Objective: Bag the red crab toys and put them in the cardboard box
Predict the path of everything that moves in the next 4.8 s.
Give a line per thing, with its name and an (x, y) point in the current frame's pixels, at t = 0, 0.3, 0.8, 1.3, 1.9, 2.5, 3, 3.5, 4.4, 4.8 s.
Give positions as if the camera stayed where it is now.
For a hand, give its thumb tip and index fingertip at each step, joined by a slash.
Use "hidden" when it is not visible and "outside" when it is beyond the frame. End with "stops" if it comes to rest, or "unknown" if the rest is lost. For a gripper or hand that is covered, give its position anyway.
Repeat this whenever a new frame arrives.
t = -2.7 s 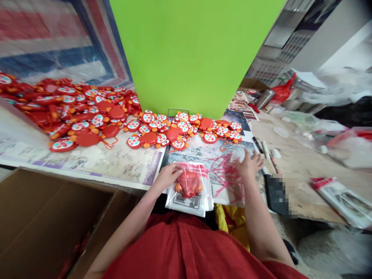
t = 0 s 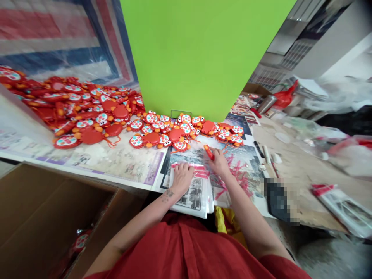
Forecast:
red crab toy: (209, 152) (213, 157) (217, 167) (201, 163) (201, 165) (197, 169) (198, 170) (191, 188) (192, 188) (190, 185)
left hand: (193, 174)/(192, 172) (193, 172)/(192, 170) (193, 172)/(195, 170) (194, 176)/(198, 174) (198, 177)/(196, 175) (197, 174)/(196, 173) (199, 175)/(198, 174) (192, 169)/(191, 166) (186, 171)/(190, 172) (181, 170)/(186, 168)
right hand: (209, 159)/(209, 148) (214, 162)/(216, 151) (220, 162)/(217, 157) (205, 157)/(203, 153) (203, 157)/(199, 155) (196, 158)/(191, 162) (207, 169)/(204, 164) (204, 164)/(202, 159) (190, 165)/(182, 158) (221, 158)/(219, 156)

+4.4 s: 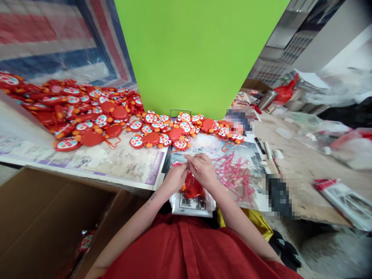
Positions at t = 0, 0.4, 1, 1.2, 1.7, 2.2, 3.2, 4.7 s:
red crab toy: (193, 187) (192, 184) (191, 183) (192, 182) (193, 183) (94, 167) hidden hidden
clear plastic bag: (193, 188) (192, 185) (191, 184) (192, 183) (192, 183) (92, 169) hidden hidden
red crab toy: (175, 134) (175, 134) (175, 134) (175, 134) (175, 134) (175, 134) (187, 150) (206, 176)
left hand: (187, 169)/(191, 171) (182, 169)/(187, 167) (185, 169)/(183, 170) (186, 168)/(184, 167) (181, 167)/(179, 171) (81, 165)/(79, 156) (194, 174)/(191, 170) (192, 173)/(190, 175)
right hand: (190, 163)/(183, 157) (222, 156)/(220, 154) (215, 158)/(212, 156) (202, 167)/(199, 165) (208, 170)/(204, 170) (195, 154)/(190, 146) (187, 154)/(189, 140) (213, 179)/(210, 167)

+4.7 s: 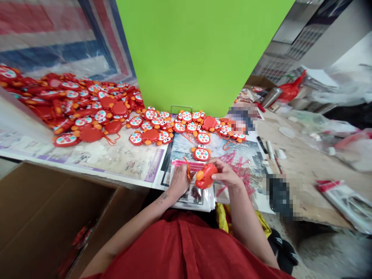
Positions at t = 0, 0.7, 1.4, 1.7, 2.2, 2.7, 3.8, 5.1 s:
red crab toy: (206, 176) (201, 160) (197, 173) (192, 191) (191, 186) (191, 189) (190, 185) outside
clear plastic bag: (192, 186) (193, 187) (192, 188) (191, 187) (191, 185) (191, 187) (190, 184) outside
left hand: (191, 172)/(189, 173) (195, 176)/(196, 175) (194, 172)/(194, 173) (193, 171)/(193, 173) (186, 168)/(187, 170) (187, 171)/(192, 173) (186, 169)/(185, 170) (86, 174)/(78, 161)
right hand: (213, 178)/(210, 166) (204, 160)/(205, 155) (205, 164)/(202, 161) (203, 166)/(199, 159) (204, 162)/(200, 154) (190, 165)/(183, 157) (214, 162)/(212, 161) (192, 158)/(196, 147)

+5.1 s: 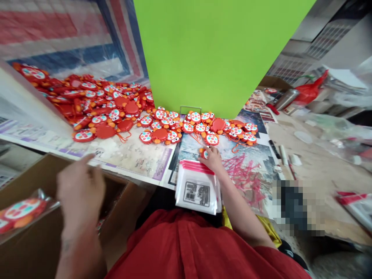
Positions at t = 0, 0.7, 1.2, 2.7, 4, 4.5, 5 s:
red crab toy: (205, 154) (222, 161) (218, 165) (199, 186) (198, 186) (200, 183) (200, 184)
left hand: (101, 167)/(95, 155) (200, 174)/(199, 173) (200, 174)/(201, 172) (192, 167)/(193, 166) (191, 173)/(191, 171) (193, 169)/(194, 165) (189, 165)/(189, 170)
right hand: (200, 159)/(203, 147) (236, 157)/(224, 156) (225, 159)/(218, 158) (215, 165)/(211, 158) (234, 152)/(240, 144) (213, 169)/(213, 168) (218, 171)/(213, 171)

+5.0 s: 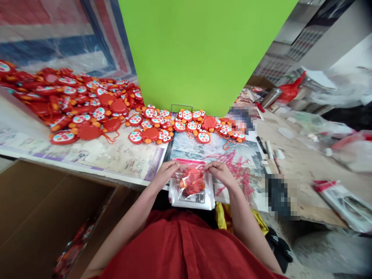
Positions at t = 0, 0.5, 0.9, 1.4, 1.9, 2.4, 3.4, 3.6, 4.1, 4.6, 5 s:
red crab toy: (193, 182) (21, 182) (75, 243) stops
clear plastic bag: (192, 182) (24, 179) (74, 245) stops
red crab toy: (203, 137) (202, 137) (202, 146) (208, 148) (210, 159) (196, 173) (193, 185) (194, 185) (195, 186) (192, 185) (194, 182)
left hand: (182, 165)/(182, 170) (49, 174)/(26, 158) (188, 175)/(189, 172) (192, 173)/(193, 173) (191, 172)/(195, 169) (193, 171)/(194, 171) (186, 168)/(187, 168) (187, 168)/(189, 167) (186, 169)/(192, 165) (183, 171)/(186, 170) (187, 167)/(187, 167)
right hand: (210, 169)/(205, 169) (199, 142)/(203, 133) (198, 151)/(199, 142) (206, 153)/(208, 144) (209, 164)/(209, 152) (191, 158)/(187, 162) (207, 161)/(202, 154) (201, 162)/(196, 155) (203, 156)/(203, 148) unknown

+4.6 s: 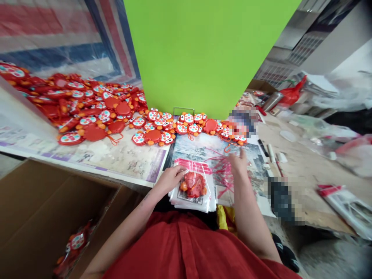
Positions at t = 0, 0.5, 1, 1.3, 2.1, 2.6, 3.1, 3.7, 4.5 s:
red crab toy: (193, 185) (195, 183) (195, 184) (172, 170) hidden hidden hidden hidden hidden
clear plastic bag: (193, 184) (194, 182) (194, 183) (171, 172) hidden hidden hidden hidden hidden
bunch of red crab toys: (153, 129) (153, 129) (153, 129) (153, 129) (153, 127) (158, 132) (167, 143) (163, 144) (163, 144)
left hand: (184, 173)/(187, 172) (189, 168)/(189, 168) (182, 170)/(183, 172) (162, 160)/(161, 158) (141, 126)/(139, 120) (159, 122)/(156, 120) (173, 131)/(174, 129) (191, 181)/(193, 174) (191, 175)/(191, 174)

